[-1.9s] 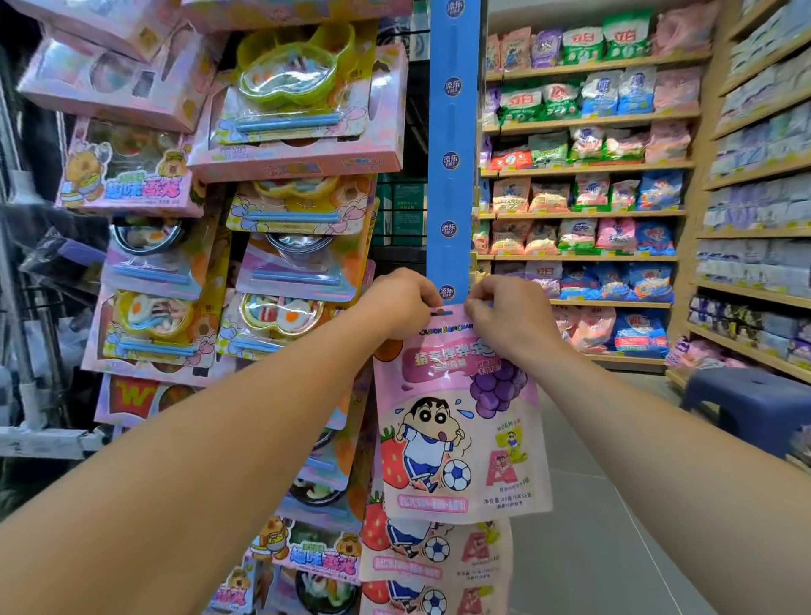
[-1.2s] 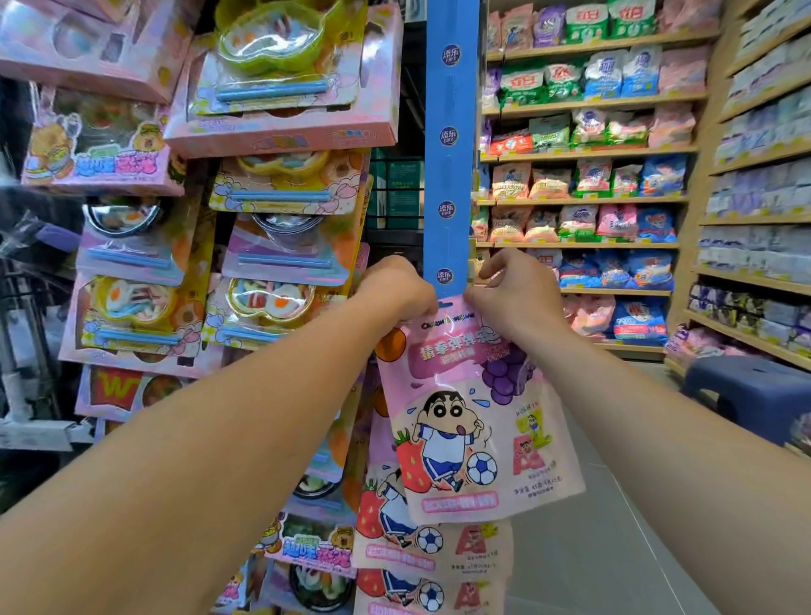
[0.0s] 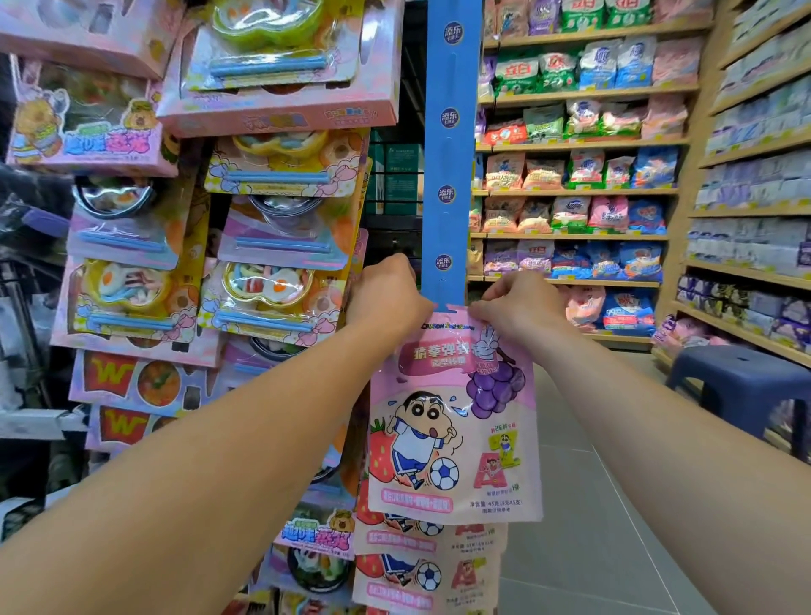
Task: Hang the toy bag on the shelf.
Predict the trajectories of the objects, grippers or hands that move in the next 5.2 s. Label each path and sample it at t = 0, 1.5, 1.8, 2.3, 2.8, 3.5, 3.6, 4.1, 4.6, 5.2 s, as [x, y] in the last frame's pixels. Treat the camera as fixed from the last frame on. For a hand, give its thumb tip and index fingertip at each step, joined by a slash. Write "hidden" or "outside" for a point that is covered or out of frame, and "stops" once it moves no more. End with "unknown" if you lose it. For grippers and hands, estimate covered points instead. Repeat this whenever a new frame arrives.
pink cartoon snack bag: [456, 412] [385, 90] stops
pink cartoon snack bag: hidden outside outside outside outside outside outside outside [222, 494] [422, 326]
left hand: [432, 304]/[407, 280] outside outside outside outside outside outside outside [240, 365]/[261, 364] [403, 272]/[398, 283]
right hand: [472, 307]/[484, 304] outside outside outside outside outside outside outside [376, 378]/[377, 391] [488, 271]/[501, 289]

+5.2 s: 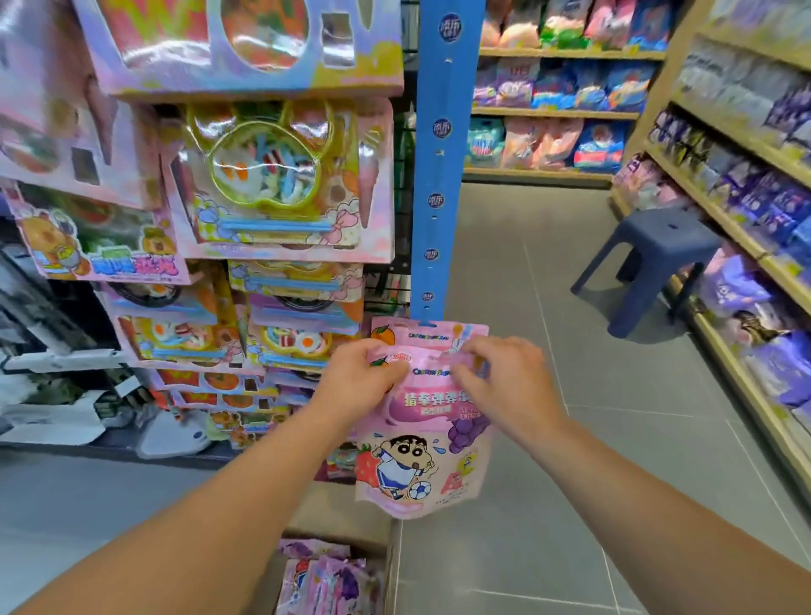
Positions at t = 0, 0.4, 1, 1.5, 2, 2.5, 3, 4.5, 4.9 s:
pink cartoon snack bag: [424, 429] [430, 398] [425, 369] [435, 359] [432, 350] [437, 337] [436, 344] [433, 342] [439, 347]
left hand: [406, 364]/[403, 369] [399, 333]/[402, 328] [422, 305]/[404, 295] [419, 291]/[408, 285] [410, 287]/[398, 283] [409, 255]/[394, 263] [410, 265]/[404, 276] [411, 255]/[403, 265] [412, 260]/[407, 276]
right hand: [461, 359]/[468, 370] [445, 322]/[439, 281] [449, 296]/[435, 254] [457, 288]/[433, 253] [449, 288]/[428, 269] [450, 263]/[436, 256] [458, 270]/[465, 266] [452, 275]/[433, 271] [444, 270]/[435, 268]

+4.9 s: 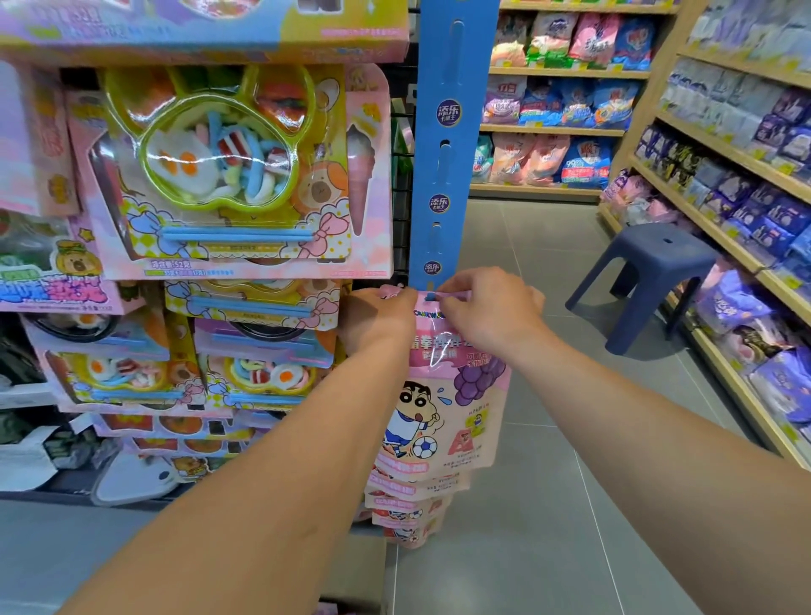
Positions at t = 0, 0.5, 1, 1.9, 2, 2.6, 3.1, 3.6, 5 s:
pink cartoon snack bag: [441, 383] [428, 395] [426, 395] [438, 376] stops
left hand: [409, 281]/[403, 300] [398, 293]/[387, 313] [395, 339]/[379, 354] outside/[267, 613] outside outside outside outside outside/[348, 612]
right hand: [447, 293]/[436, 291] [471, 317]/[470, 320] [472, 348]/[478, 306] outside outside outside outside outside [527, 593]/[557, 613]

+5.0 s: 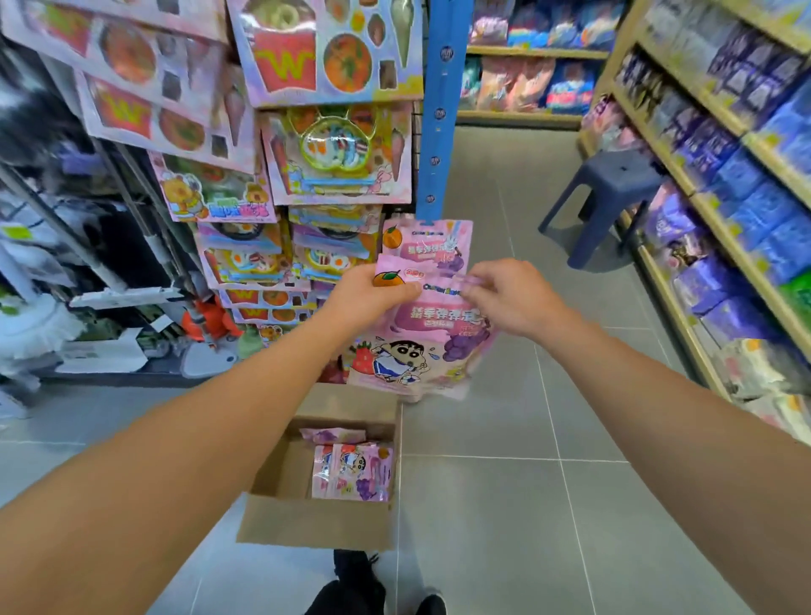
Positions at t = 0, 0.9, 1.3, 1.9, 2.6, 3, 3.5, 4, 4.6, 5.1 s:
pink cartoon snack bag: [418, 332] [439, 285] [431, 282] [445, 250] [454, 230] [458, 241] [444, 253] [433, 246] stops
left hand: [418, 289]/[413, 289] [426, 232]/[426, 243] [414, 236]/[411, 252] [418, 206]/[411, 209] [417, 177]/[397, 189] [418, 190]/[404, 205] [422, 222]/[408, 231] [421, 255]/[388, 238] [378, 309]/[364, 295] [315, 406]/[309, 396]
right hand: [464, 289]/[473, 299] [459, 222]/[449, 193] [446, 223]/[431, 169] [453, 184]/[439, 166] [455, 154]/[472, 149] [454, 166]/[471, 162] [461, 183]/[467, 189] [456, 237]/[482, 191] [410, 330]/[421, 291] [334, 424]/[344, 397]

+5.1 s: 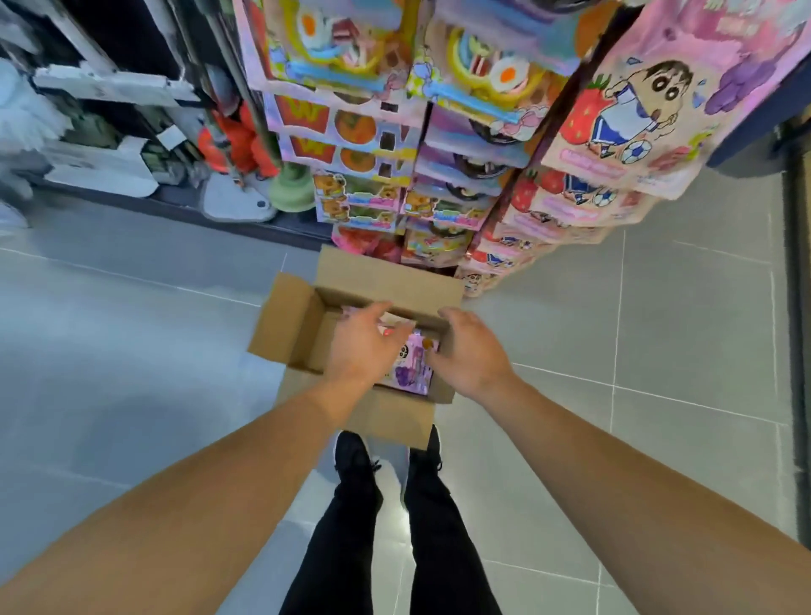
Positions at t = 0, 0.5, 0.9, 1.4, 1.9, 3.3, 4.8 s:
pink cartoon snack bag: [408, 361] [408, 361] [408, 361] [400, 362] [383, 346] [566, 413] [755, 130]
left hand: [405, 324]/[393, 303] [355, 346]/[346, 339] [368, 352]/[355, 343] [388, 350]/[378, 347] [363, 347]/[356, 340] [571, 402]/[573, 408] [803, 104]/[783, 68]
right hand: [426, 351]/[438, 312] [396, 374]/[404, 352] [395, 364]/[402, 351] [402, 355]/[409, 335] [390, 346]/[396, 329] [720, 391]/[786, 330] outside

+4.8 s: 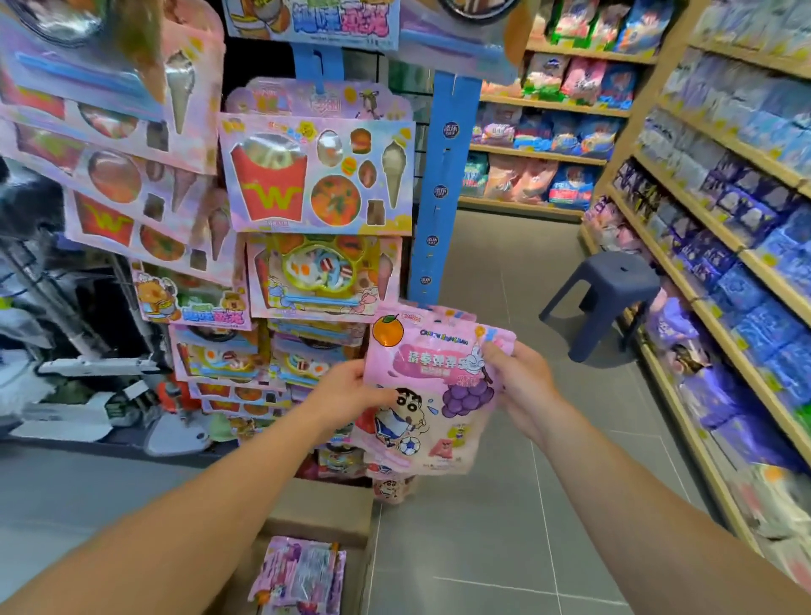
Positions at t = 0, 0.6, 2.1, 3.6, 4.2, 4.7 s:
pink cartoon snack bag: [431, 391] [448, 363] [451, 322] [443, 334] [426, 334] [427, 331]
left hand: [397, 396]/[395, 378] [413, 352]/[417, 351] [417, 332]/[420, 326] [412, 354]/[410, 360] [389, 363]/[373, 360] [379, 383]/[356, 374]
right hand: [481, 348]/[471, 345] [459, 311]/[447, 263] [473, 283]/[474, 276] [462, 283]/[469, 287] [454, 305]/[459, 315] [443, 394]/[458, 384]

